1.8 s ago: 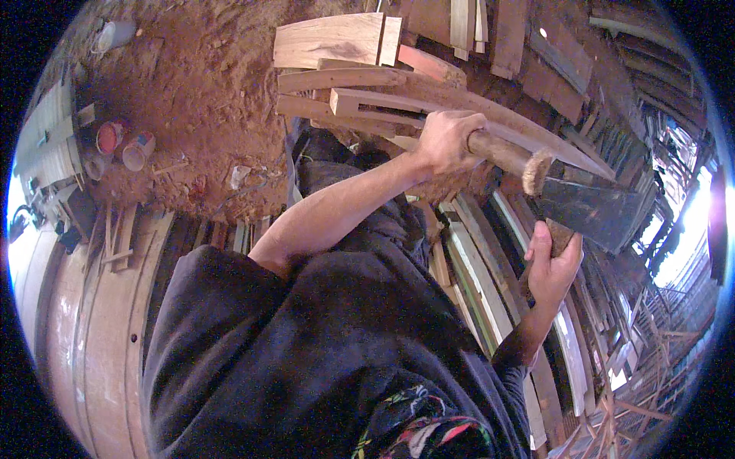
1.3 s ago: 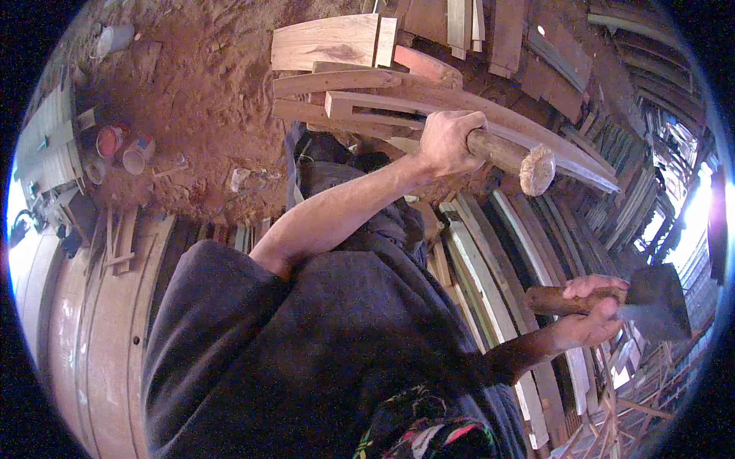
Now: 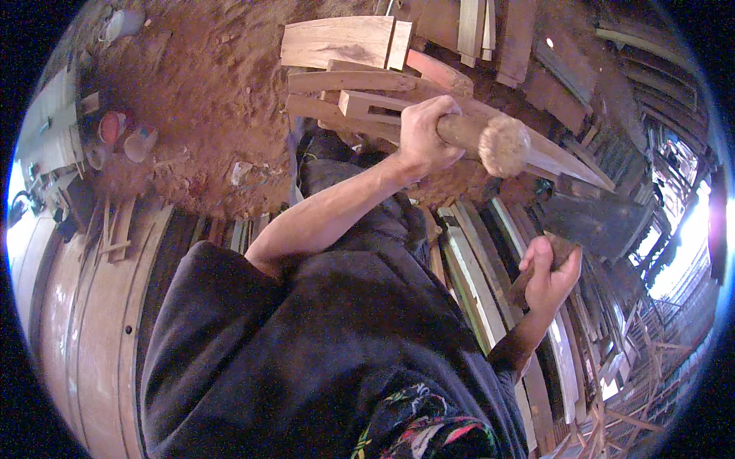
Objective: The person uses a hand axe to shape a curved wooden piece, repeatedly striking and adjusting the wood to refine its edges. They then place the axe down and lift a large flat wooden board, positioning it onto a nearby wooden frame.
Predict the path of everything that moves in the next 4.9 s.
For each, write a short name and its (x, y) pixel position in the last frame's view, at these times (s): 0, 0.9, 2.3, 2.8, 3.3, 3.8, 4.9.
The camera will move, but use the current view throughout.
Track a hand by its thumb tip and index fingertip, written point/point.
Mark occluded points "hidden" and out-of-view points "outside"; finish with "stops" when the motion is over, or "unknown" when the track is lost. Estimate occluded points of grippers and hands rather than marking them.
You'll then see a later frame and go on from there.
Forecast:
hand axe with dark head and short wooden handle: (574, 232) (600, 241) (572, 245) (571, 235) (568, 185) (528, 175) (584, 302)
chisel with glossy wooden handle and frayed cap: (454, 130) (480, 147) (441, 83) (429, 97) (426, 112) (421, 123) (470, 173)
left hand: (463, 135)/(457, 116) (474, 158)/(471, 132) (474, 115)/(459, 108) (457, 124)/(446, 115) (444, 142)/(456, 116) (443, 144)/(447, 130) (469, 179)/(471, 160)
right hand: (544, 237)/(546, 239) (568, 244)/(568, 247) (544, 243)/(550, 234) (547, 233)/(548, 228) (515, 205)/(536, 183) (496, 211)/(523, 191) (563, 293)/(561, 286)

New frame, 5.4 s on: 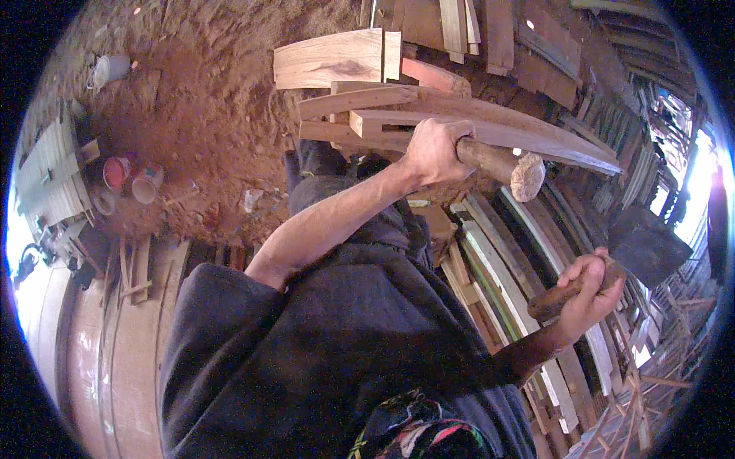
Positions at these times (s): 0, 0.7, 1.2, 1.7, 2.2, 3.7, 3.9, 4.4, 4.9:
hand axe with dark head and short wooden handle: (622, 264) (575, 239) (569, 243) (582, 261) (622, 305) (446, 259) (458, 256) (425, 247) (422, 253)
chisel with glossy wooden handle and frayed cap: (470, 150) (469, 151) (455, 137) (475, 159) (467, 154) (439, 266) (452, 261) (422, 238) (418, 240)
left hand: (468, 153)/(466, 142) (469, 160)/(474, 138) (466, 153)/(463, 136) (474, 165)/(474, 149) (469, 162)/(465, 143) (445, 263)/(454, 280) (458, 259)/(470, 265) (441, 221)/(447, 213) (440, 221)/(448, 210)
right hand: (599, 258)/(600, 254) (546, 244)/(549, 240) (540, 245)/(544, 243) (560, 257)/(562, 250) (593, 289)/(591, 273) (455, 252)/(442, 243) (463, 250)/(455, 242) (429, 242)/(424, 245) (429, 245)/(427, 245)

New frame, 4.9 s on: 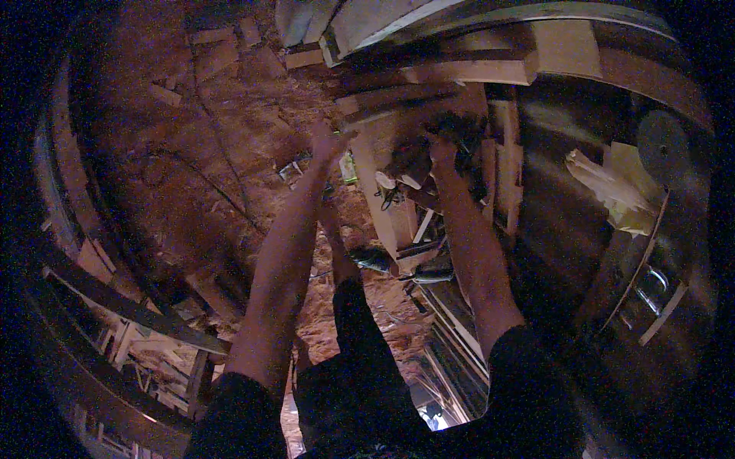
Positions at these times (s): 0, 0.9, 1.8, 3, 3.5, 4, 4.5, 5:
long chisel with thick mushroomed wooden handle: (373, 114) (115, 371) outside outside outside outside outside outside
left hand: (354, 126)/(325, 109) (113, 369)/(105, 366) unknown
right hand: (422, 127)/(426, 122) (432, 132)/(432, 131) (287, 307)/(293, 308) unknown

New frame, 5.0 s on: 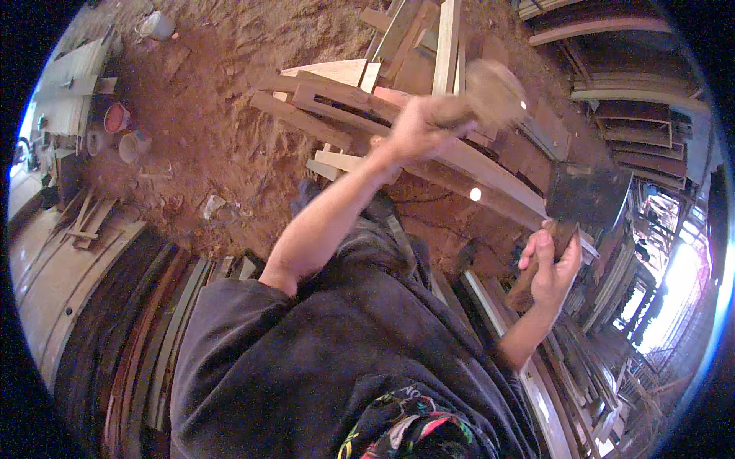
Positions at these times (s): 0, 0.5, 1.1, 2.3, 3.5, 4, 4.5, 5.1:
hand axe with dark head and short wooden handle: (571, 218) (571, 200) (568, 220) (626, 207) (638, 217) (622, 192) (535, 139) (402, 104)
long chisel with thick mushroomed wooden handle: (442, 115) (456, 83) (515, 159) (477, 128) (461, 140) (458, 131) (345, 96) (305, 149)
left hand: (473, 129)/(466, 121) (493, 92)/(463, 62) (522, 161)/(520, 146) (493, 123)/(480, 115) (467, 148)/(464, 135) (468, 138)/(463, 128) (367, 74)/(360, 94) (327, 111)/(314, 133)
right hand: (544, 230)/(546, 221) (553, 204)/(547, 203) (566, 208)/(561, 210) (610, 216)/(610, 204) (618, 228)/(612, 208) (581, 192)/(576, 190) (506, 158)/(515, 141) (409, 126)/(408, 104)

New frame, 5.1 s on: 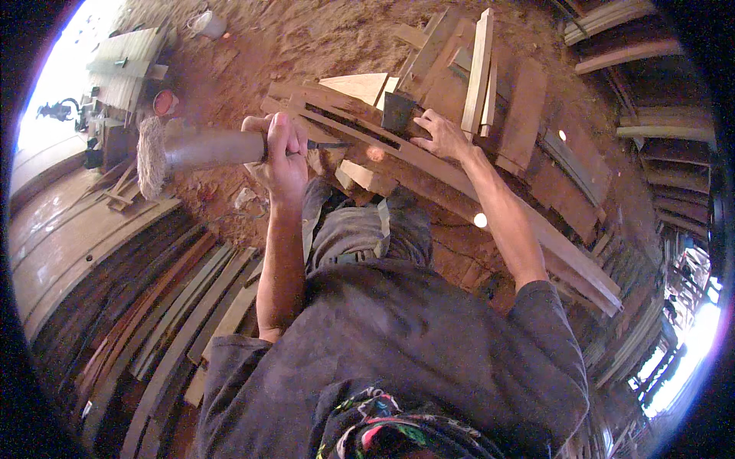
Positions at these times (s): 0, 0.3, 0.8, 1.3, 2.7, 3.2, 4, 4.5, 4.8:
long chisel with thick mushroomed wooden handle: (262, 147) (288, 138) (471, 174) (409, 132) (455, 169) (446, 169) (494, 189) (433, 147) (436, 163)
left hand: (283, 115)/(272, 134) (318, 108)/(304, 123) (477, 187)/(482, 166) (439, 164)/(446, 137) (456, 171)/(459, 159) (446, 176)/(453, 159) (491, 196)/(508, 182) (466, 164)/(457, 138) (464, 177)/(454, 159)
right hand: (414, 140)/(416, 119) (419, 145)/(419, 125) (604, 257)/(562, 204) (471, 127)/(457, 127) (500, 171)/(497, 173) (477, 181)/(475, 170) (540, 231)/(549, 209) (430, 155)/(454, 126) (444, 181)/(453, 173)

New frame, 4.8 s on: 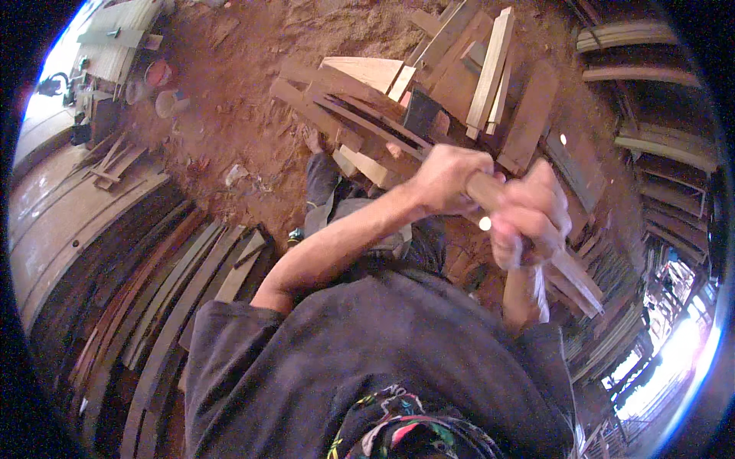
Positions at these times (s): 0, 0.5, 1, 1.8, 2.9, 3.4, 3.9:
long chisel with thick mushroomed wooden handle: (473, 186) (488, 190) (469, 177) (453, 172) (507, 210) (469, 186) (454, 171)
left hand: (490, 196)/(483, 177) (486, 197)/(493, 184) (467, 181)/(475, 172) (448, 177)/(460, 162) (501, 218)/(505, 200) (462, 199)/(470, 183) (451, 180)/(459, 165)
right hand: (497, 224)/(501, 212) (529, 199)/(531, 212) (502, 189)/(509, 200) (474, 199)/(484, 174) (544, 241)/(557, 240) (512, 211)/(517, 217) (503, 187)/(505, 188)

